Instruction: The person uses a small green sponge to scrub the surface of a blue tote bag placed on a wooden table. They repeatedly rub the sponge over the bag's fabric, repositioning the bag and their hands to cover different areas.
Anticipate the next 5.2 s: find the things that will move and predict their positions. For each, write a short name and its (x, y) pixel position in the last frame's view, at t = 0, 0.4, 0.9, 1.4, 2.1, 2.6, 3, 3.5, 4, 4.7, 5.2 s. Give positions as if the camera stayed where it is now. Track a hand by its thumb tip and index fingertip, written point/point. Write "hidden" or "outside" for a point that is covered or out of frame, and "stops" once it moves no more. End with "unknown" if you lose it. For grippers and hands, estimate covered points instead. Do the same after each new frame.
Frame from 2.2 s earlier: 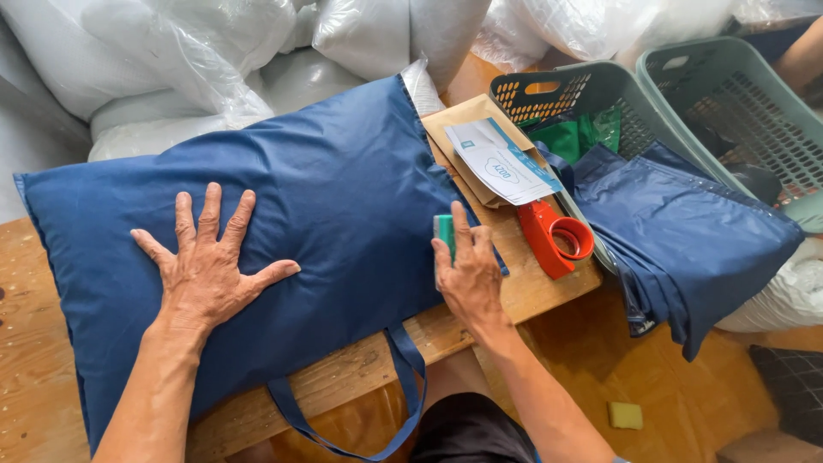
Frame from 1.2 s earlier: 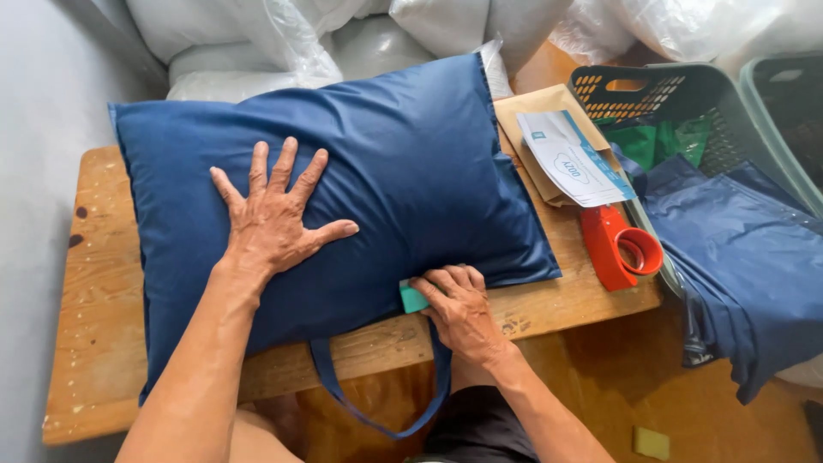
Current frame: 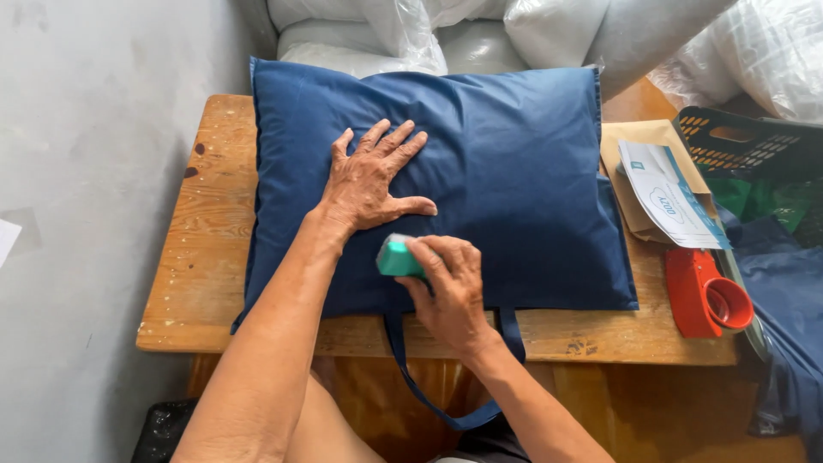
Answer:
blue stuffed tote bag: (435, 193) (436, 191) (435, 191) (434, 193) (438, 199) (451, 197) (439, 198) (439, 197) (447, 191) stops
small green sponge: (403, 257) (378, 327) (367, 291) (422, 281) (449, 298) (342, 274) (340, 339) (328, 301) (293, 298) (263, 271) (240, 251)
left hand: (436, 212)/(426, 137) (433, 211)/(422, 137) (431, 212)/(421, 138) (431, 213)/(423, 136) (323, 169)/(288, 171) (374, 206)/(353, 135) (376, 200)/(359, 137) (376, 205)/(362, 139) (373, 214)/(356, 148) (372, 220)/(352, 151) (371, 223)/(353, 152)
right hand: (395, 276)/(408, 242) (380, 343)/(372, 311) (365, 301)/(367, 281) (421, 293)/(421, 273) (445, 311)/(449, 281) (339, 290)/(344, 265) (341, 358)/(335, 325) (328, 321)/(327, 294) (284, 313)/(293, 282) (257, 329)/(263, 324) (232, 334)/(243, 322)

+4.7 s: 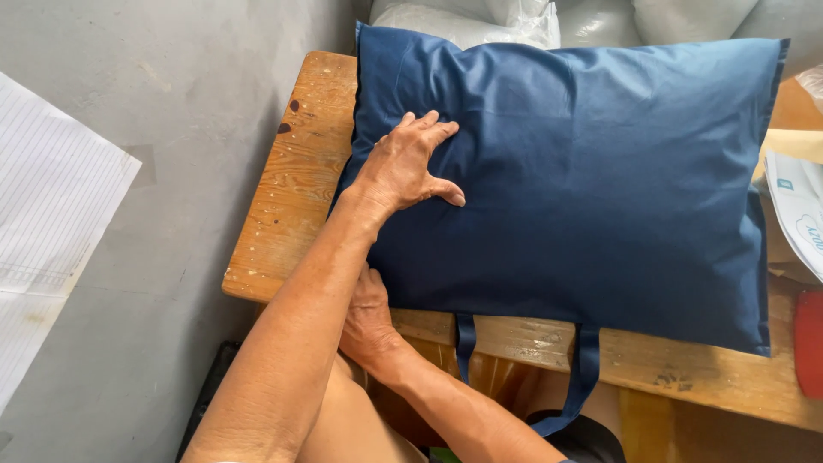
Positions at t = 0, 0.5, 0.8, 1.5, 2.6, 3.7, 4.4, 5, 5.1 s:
blue stuffed tote bag: (559, 186) (553, 186) (556, 182) (552, 185) (549, 188) (543, 181) (544, 187) (543, 189) (551, 189)
small green sponge: (347, 240) (328, 216) (284, 274) hidden (465, 249) (503, 283) (579, 271) (643, 286) (654, 256)
left hand: (464, 205)/(454, 127) (462, 207)/(454, 128) (461, 207)/(451, 126) (461, 204)/(455, 128) (464, 203)/(460, 127) (518, 219)/(494, 92) (543, 235)/(572, 130) stops
right hand: (329, 294)/(336, 290) (313, 299)/(321, 287) (312, 299)/(323, 287) (346, 301)/(352, 296) (456, 266)/(468, 238) (505, 292)/(504, 277) (568, 288)/(579, 261) (636, 310)/(651, 267) (642, 274)/(662, 237)

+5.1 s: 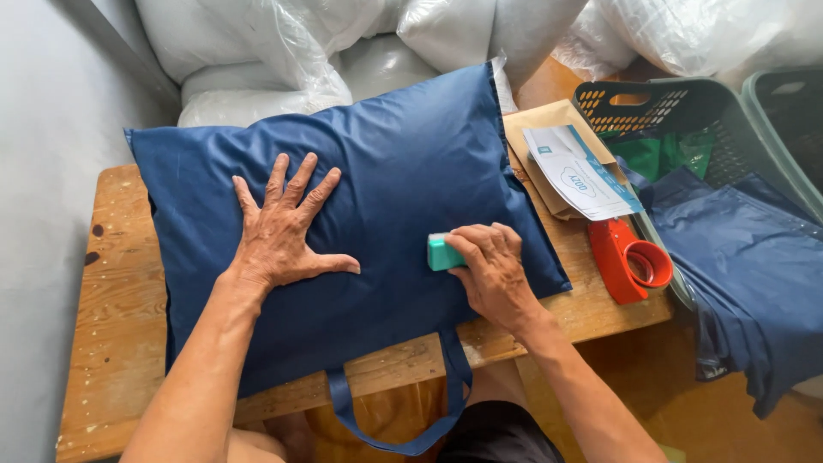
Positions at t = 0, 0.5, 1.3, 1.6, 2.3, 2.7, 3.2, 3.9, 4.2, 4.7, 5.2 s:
blue stuffed tote bag: (345, 229) (332, 227) (333, 239) (331, 238) (330, 234) (333, 230) (340, 244) (340, 238) (339, 241) (340, 233) (324, 248)
small green sponge: (447, 252) (479, 343) (548, 269) (576, 307) (584, 335) (583, 337) (549, 318) (438, 175) (399, 163) (377, 455) (377, 135)
left hand: (358, 270)/(341, 174) (356, 269)/(337, 170) (354, 269)/(339, 173) (352, 270)/(335, 172) (212, 220)/(152, 208) (202, 233)/(162, 240) (203, 243)/(165, 266) (301, 322)/(307, 333) (335, 329)/(332, 325) (325, 332)/(344, 334) (357, 402)/(342, 377)
right hand: (447, 269)/(445, 235) (476, 357)/(465, 330) (532, 276)/(549, 248) (562, 313)/(575, 287) (558, 337)/(592, 307) (558, 338)/(596, 309) (539, 311)/(560, 295) (430, 189)/(442, 145) (398, 176)/(393, 142) outside/(350, 459) (369, 143)/(375, 114)

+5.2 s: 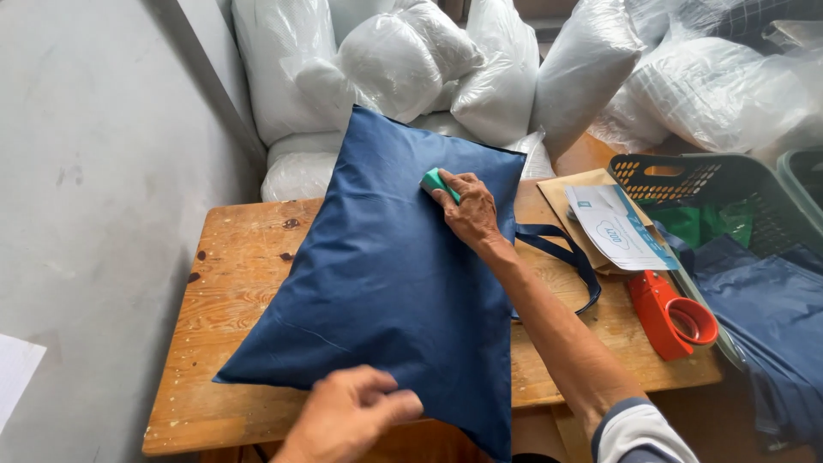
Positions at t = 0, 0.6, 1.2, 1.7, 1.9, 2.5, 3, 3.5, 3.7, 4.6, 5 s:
blue stuffed tote bag: (396, 270) (396, 267) (396, 281) (390, 271) (396, 271) (394, 266) (392, 275) (386, 273) (384, 280) (414, 261) (413, 253)
small green sponge: (441, 186) (383, 448) (383, 235) (374, 459) (365, 259) (330, 416) (350, 192) (331, 306) (339, 286) (383, 192) (384, 263)
left hand: (417, 404)/(400, 386) (331, 353)/(282, 277) (314, 385)/(286, 281) (299, 381)/(286, 310) (300, 378)/(288, 323) (299, 376)/(291, 333) (297, 379)/(286, 329) (312, 368)/(279, 274) (350, 306)/(337, 245) (377, 211)/(378, 179) (387, 273)/(381, 244)
right hand: (434, 192)/(440, 170) (384, 456)/(367, 426) (380, 248)/(379, 223) outside/(363, 458) (366, 276)/(354, 247) (338, 439)/(319, 411) (347, 208)/(352, 186) (327, 332)/(324, 289) (337, 313)/(341, 256) (405, 197)/(396, 190) (412, 198)/(405, 184)

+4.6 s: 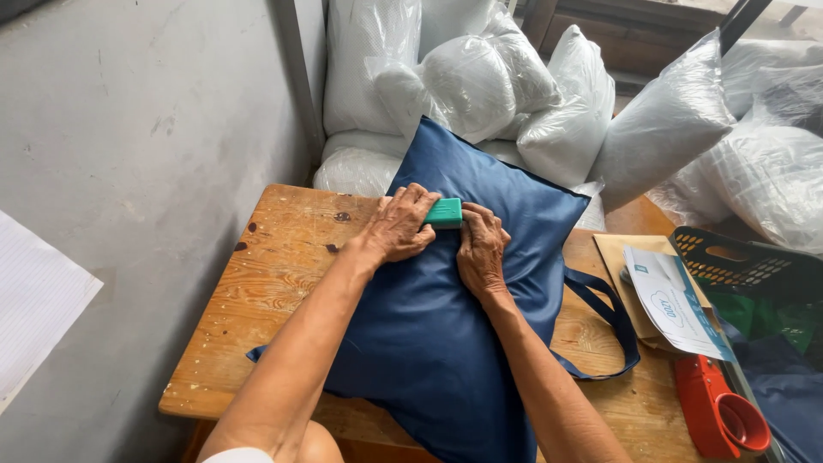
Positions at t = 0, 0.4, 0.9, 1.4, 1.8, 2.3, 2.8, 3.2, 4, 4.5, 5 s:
blue stuffed tote bag: (457, 289) (456, 281) (453, 281) (446, 273) (459, 272) (453, 292) (451, 293) (435, 290) (430, 281) (450, 277) (443, 281)
small green sponge: (441, 213) (431, 286) (390, 358) (415, 216) (378, 341) (364, 334) (417, 328) (401, 196) (353, 225) (319, 290) (361, 209)
left hand: (431, 231)/(438, 199) (433, 297)/(431, 265) (388, 379)/(393, 328) (414, 221)/(414, 201) (373, 356)/(383, 317) (390, 347)/(374, 316) (356, 356)/(323, 297) (482, 383)/(445, 310) (481, 389)/(451, 318) (495, 393)/(459, 338) (438, 360)/(384, 303)
right hand: (462, 223)/(454, 214) (468, 226)/(464, 210) (459, 226)/(463, 203) (461, 226)/(466, 203) (456, 228)/(462, 206) (371, 398)/(355, 329) (438, 342)/(413, 317) (413, 214)/(405, 188) (361, 229)/(369, 223) (340, 297)/(332, 293) (372, 223)/(371, 212)

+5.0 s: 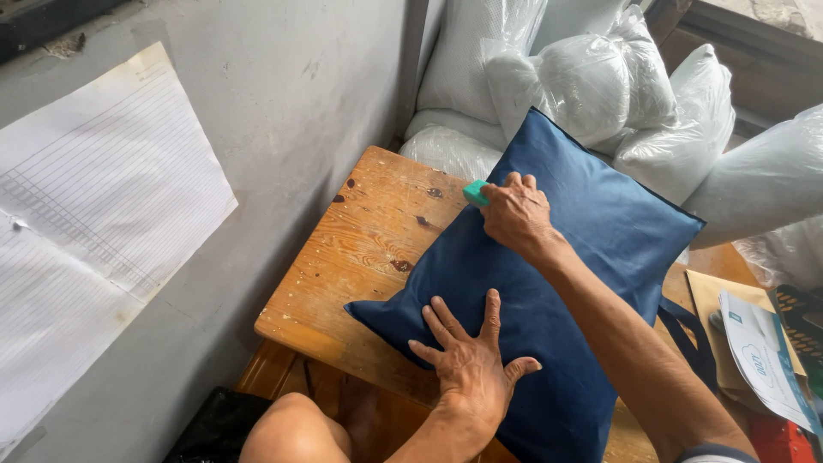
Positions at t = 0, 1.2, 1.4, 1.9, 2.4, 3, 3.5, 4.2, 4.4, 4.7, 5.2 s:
blue stuffed tote bag: (547, 283) (544, 281) (546, 281) (546, 283) (533, 280) (558, 293) (558, 293) (562, 289) (560, 284) (566, 262) (568, 269)
small green sponge: (478, 193) (412, 283) (416, 244) (451, 301) (467, 358) (484, 375) (610, 343) (545, 421) (547, 402) (599, 367) (563, 293)
left hand: (540, 359)/(491, 289) (546, 383)/(513, 309) (548, 382)/(517, 310) (550, 407)/(564, 366) (566, 439)/(561, 406) (654, 413)/(636, 397) (594, 289)/(579, 264) (527, 255)/(453, 261) (523, 247)/(455, 265) (524, 249)/(465, 257) (532, 211)/(528, 222)
right hand: (487, 209)/(486, 197) (400, 293)/(417, 287) (427, 248)/(416, 232) (474, 309)/(445, 276) (490, 376)/(467, 340) (550, 417)/(537, 382) (610, 374)/(629, 334) (555, 446)/(565, 415) (559, 427)/(565, 394) (618, 386)/(617, 345) (559, 322)/(585, 282)

